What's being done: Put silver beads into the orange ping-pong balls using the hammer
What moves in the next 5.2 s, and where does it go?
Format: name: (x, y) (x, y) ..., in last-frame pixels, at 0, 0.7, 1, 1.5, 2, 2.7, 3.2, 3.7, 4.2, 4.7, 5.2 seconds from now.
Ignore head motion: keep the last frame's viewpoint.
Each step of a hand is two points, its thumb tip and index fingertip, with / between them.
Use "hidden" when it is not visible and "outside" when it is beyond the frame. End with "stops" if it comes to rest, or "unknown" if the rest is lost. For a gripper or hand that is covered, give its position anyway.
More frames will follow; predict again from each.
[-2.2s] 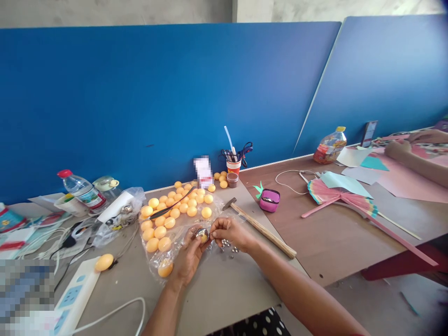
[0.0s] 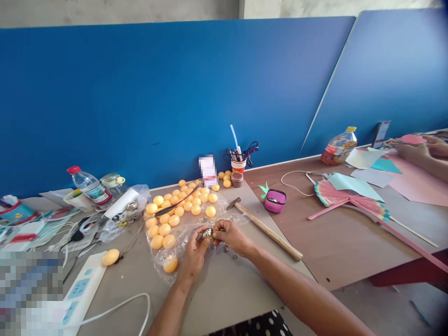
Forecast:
orange ping-pong ball with silver studs: (207, 233) (205, 232) (202, 233) (200, 233) (201, 230) (201, 229) (201, 229) (199, 228) (200, 229) (200, 231) (202, 232)
hammer with wooden handle: (264, 228) (264, 228) (264, 228) (264, 227) (237, 229) (236, 231) (240, 229) (236, 231) (255, 220) (265, 225) (265, 227)
left hand: (210, 236)/(207, 228) (204, 233)/(203, 225) (201, 231)/(198, 226) (196, 228)/(197, 225) (200, 230)/(197, 223) (202, 231)/(197, 222) (203, 233)/(198, 223) (202, 232)/(198, 222) (197, 229)/(196, 220) (196, 228)/(200, 220) (200, 232)/(199, 223)
right hand: (212, 235)/(214, 235) (223, 217)/(226, 219) (243, 212)/(241, 208) (249, 213)/(247, 212) (230, 225)/(227, 232) (230, 229)/(226, 235) (232, 228)/(228, 233) (229, 231)/(226, 238) (241, 212)/(236, 212) (249, 211)/(248, 211) (238, 211)/(233, 211)

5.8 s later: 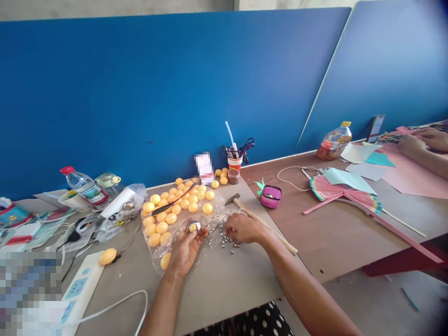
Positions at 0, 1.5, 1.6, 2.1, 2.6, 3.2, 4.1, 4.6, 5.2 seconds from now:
orange ping-pong ball with silver studs: (195, 227) (203, 230) (203, 230) (204, 230) (205, 230) stops
left hand: (198, 229)/(193, 220) (203, 231)/(202, 221) (203, 232)/(202, 220) (204, 233)/(201, 221) (209, 235)/(204, 224) (208, 237)/(203, 225) (207, 238)/(206, 226) stops
right hand: (233, 235)/(228, 237) (213, 232)/(212, 230) (213, 232)/(212, 230) (211, 232)/(212, 230) (211, 231)/(211, 231) (211, 233)/(210, 233) (214, 235)/(212, 234) (213, 235)/(213, 234) (211, 231)/(214, 232)

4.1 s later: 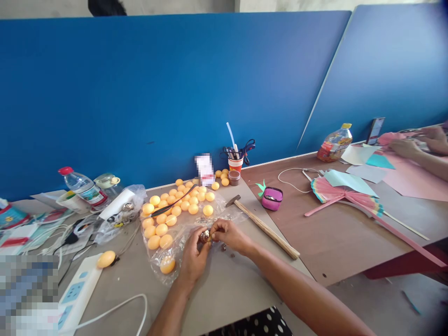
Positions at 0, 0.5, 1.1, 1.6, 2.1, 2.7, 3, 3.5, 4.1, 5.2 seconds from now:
left hand: (208, 240)/(207, 228) (208, 241)/(208, 229) (209, 240)/(207, 228) (205, 233)/(200, 224) (204, 233)/(199, 223) (207, 234)/(202, 224) (207, 235)/(203, 225) stops
right hand: (215, 237)/(212, 237) (214, 237)/(214, 237) (212, 233)/(215, 234) (233, 240)/(230, 242) (229, 237)/(226, 240) (216, 227)/(218, 226) (215, 225)/(219, 228) (215, 228)/(216, 226) (211, 232)/(213, 233) (210, 232)/(213, 231)

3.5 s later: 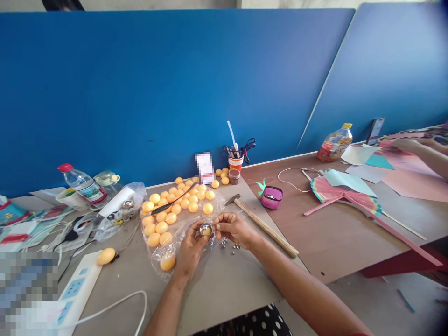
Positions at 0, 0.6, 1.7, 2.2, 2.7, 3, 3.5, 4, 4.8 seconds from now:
orange ping-pong ball with silver studs: (206, 231) (206, 230) (206, 231) (200, 228) (198, 228) (197, 228) (200, 228) (203, 230) (204, 230)
small silver bead: hidden hidden hidden hidden hidden hidden (224, 229) (219, 224) (210, 228)
left hand: (208, 234)/(203, 222) (209, 236)/(205, 223) (209, 237)/(205, 225) (203, 231)/(198, 222) (196, 228)/(193, 224) (195, 227)/(194, 219) (198, 228)/(197, 220) (201, 230)/(201, 221) (204, 232)/(202, 222)
right hand: (215, 226)/(216, 224) (210, 230)/(213, 231) (210, 230)/(213, 229) (236, 237)/(232, 236) (235, 231)/(232, 233) (233, 227)/(231, 226) (230, 231)/(226, 234) (218, 227)/(220, 226) (210, 232)/(211, 232)

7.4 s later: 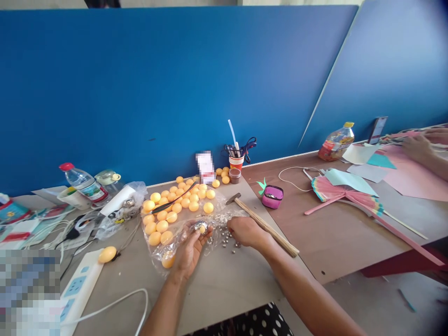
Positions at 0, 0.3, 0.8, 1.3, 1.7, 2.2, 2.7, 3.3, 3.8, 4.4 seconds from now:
small silver bead: hidden hidden (224, 222) (214, 226) (211, 227) hidden hidden hidden hidden hidden
right hand: (236, 233)/(231, 235) (238, 233)/(232, 235) (226, 223)/(226, 223) (214, 228)/(216, 225) (211, 229)/(213, 229) (210, 230)/(213, 229) (213, 225)/(216, 223) (241, 232)/(236, 232) (236, 233)/(231, 237) (231, 227)/(227, 228)

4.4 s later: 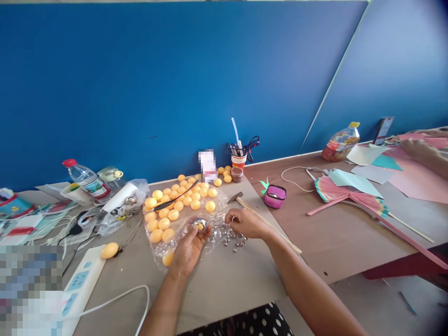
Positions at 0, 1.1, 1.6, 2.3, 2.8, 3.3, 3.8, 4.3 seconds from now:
small silver bead: (227, 223) (211, 227) (212, 229) hidden hidden hidden hidden hidden
small silver bead: hidden hidden hidden hidden hidden hidden (224, 222) (215, 226)
left hand: (199, 224)/(197, 219) (209, 231)/(205, 223) (210, 231)/(205, 224) (207, 230)/(203, 222) (201, 226)/(198, 217) (201, 225)/(200, 216) (204, 227)/(202, 216) (208, 230)/(205, 221)
right hand: (232, 226)/(229, 227) (212, 230)/(214, 230) (213, 232)/(214, 231) (215, 227)/(218, 226) (241, 234)/(233, 229) (236, 231)/(232, 234) (229, 226)/(226, 226) (216, 228)/(215, 226)

